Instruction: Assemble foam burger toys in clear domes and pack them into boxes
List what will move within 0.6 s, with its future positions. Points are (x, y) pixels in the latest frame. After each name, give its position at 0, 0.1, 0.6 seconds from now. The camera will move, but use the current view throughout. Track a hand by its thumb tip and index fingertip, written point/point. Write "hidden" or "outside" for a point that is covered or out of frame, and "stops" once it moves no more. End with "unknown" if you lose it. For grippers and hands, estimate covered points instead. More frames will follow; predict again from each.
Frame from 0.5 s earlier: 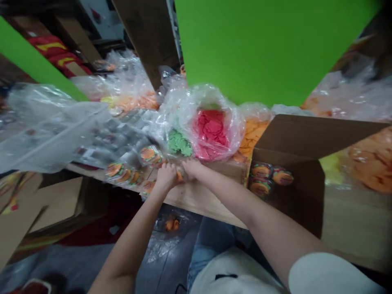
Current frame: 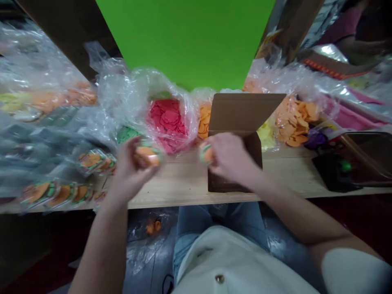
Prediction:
foam burger in clear dome: (208, 153) (238, 152) (244, 164)
foam burger in clear dome: (148, 154) (203, 161) (229, 158)
left hand: (174, 166)/(162, 139) (201, 172)/(198, 145) (226, 166)/(229, 145)
right hand: (208, 165)/(206, 147) (235, 162)/(236, 145) (245, 167)/(240, 150)

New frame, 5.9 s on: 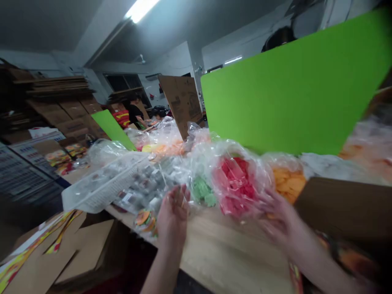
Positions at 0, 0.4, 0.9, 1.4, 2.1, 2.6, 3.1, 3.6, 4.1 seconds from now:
clear plastic divider tray: (220, 200) (270, 237) outside (359, 260) (361, 288) (358, 285) (363, 291) (361, 293) (355, 287)
left hand: (170, 192)/(173, 193) (213, 293)/(225, 265) (330, 258)/(319, 232) (326, 273)/(303, 235) outside/(341, 282) outside outside outside outside

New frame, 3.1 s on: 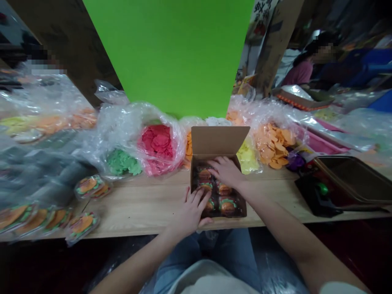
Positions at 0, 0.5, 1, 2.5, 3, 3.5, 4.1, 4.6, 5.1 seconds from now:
foam burger in clear dome: (88, 185) (88, 185) (88, 185) (112, 187) (142, 194) (187, 162) (209, 163) (206, 166) (206, 166)
foam burger in clear dome: (101, 189) (101, 189) (101, 189) hidden (159, 205) (222, 205) (228, 162) (223, 167) (226, 166)
left hand: (214, 222)/(213, 193) (213, 221)/(210, 193) (211, 221)/(212, 194) (115, 198)/(111, 179) (146, 205)/(139, 182) (204, 167)/(180, 150) (211, 169)/(210, 153) (215, 228)/(217, 209) (203, 220)/(208, 211)
right hand: (212, 172)/(211, 166) (200, 178)/(200, 168) (230, 193)/(229, 180) unknown

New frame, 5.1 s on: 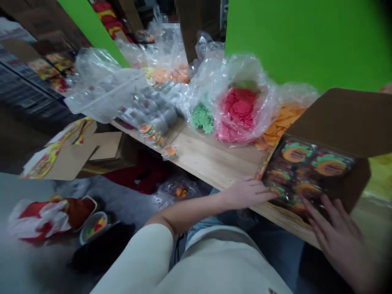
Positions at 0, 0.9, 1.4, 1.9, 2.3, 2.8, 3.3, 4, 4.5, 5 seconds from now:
cardboard display box: (309, 176) (309, 176) (309, 176) (309, 176) (309, 176) (309, 176) (291, 174) (286, 172) stops
foam burger in clear dome: (171, 152) (171, 152) (219, 173) (309, 176) (316, 181) (306, 179) stops
left hand: (263, 199)/(271, 196) (223, 184)/(224, 170) (222, 182)/(213, 160) (295, 209)/(296, 181) (285, 200)/(292, 179) (265, 206)/(274, 185) (261, 198)/(267, 185) (261, 203)/(271, 182) (135, 133)/(119, 132) (151, 134)/(137, 123)

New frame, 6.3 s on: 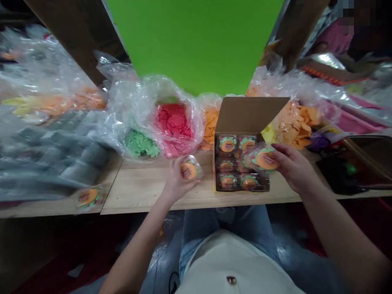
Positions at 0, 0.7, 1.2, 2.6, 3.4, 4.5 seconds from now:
foam burger in clear dome: (247, 162) (252, 159) (258, 157) stops
foam burger in clear dome: (190, 169) (236, 176) (236, 176) (234, 176) (192, 180) (225, 147)
foam burger in clear dome: (265, 158) (231, 159) (231, 159) (231, 159) (231, 159) (227, 177)
foam burger in clear dome: (88, 197) (88, 197) (132, 194) (266, 185) (259, 176) hidden
left hand: (199, 179)/(188, 156) (153, 178)/(132, 168) (150, 193)/(130, 184) (234, 183)/(225, 164) (188, 184)/(188, 175) (227, 154)/(220, 141)
right hand: (273, 152)/(270, 146) (253, 149)/(247, 143) (254, 187)/(245, 183) (280, 194)/(274, 177) (272, 181)/(262, 168) (237, 184)/(232, 170)

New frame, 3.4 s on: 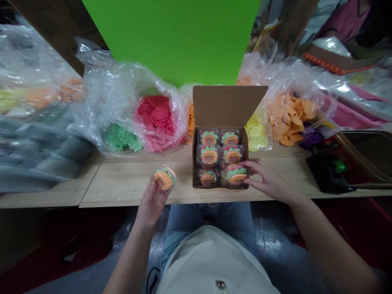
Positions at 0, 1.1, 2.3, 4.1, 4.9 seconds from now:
cardboard display box: (220, 157) (220, 157) (218, 155) (215, 165) (207, 163)
foam burger in clear dome: (164, 178) (199, 144) (208, 172) stops
foam burger in clear dome: (209, 156) (207, 175) (211, 180) stops
foam burger in clear dome: (235, 175) hidden (237, 167) stops
left hand: (156, 182)/(159, 173) (197, 152)/(192, 137) (203, 172)/(200, 155) (189, 165)/(191, 157) (223, 203)/(198, 185)
right hand: (245, 180)/(237, 166) (209, 182)/(203, 168) (262, 154)/(257, 149) (249, 159)/(244, 153) (250, 165)/(246, 159)

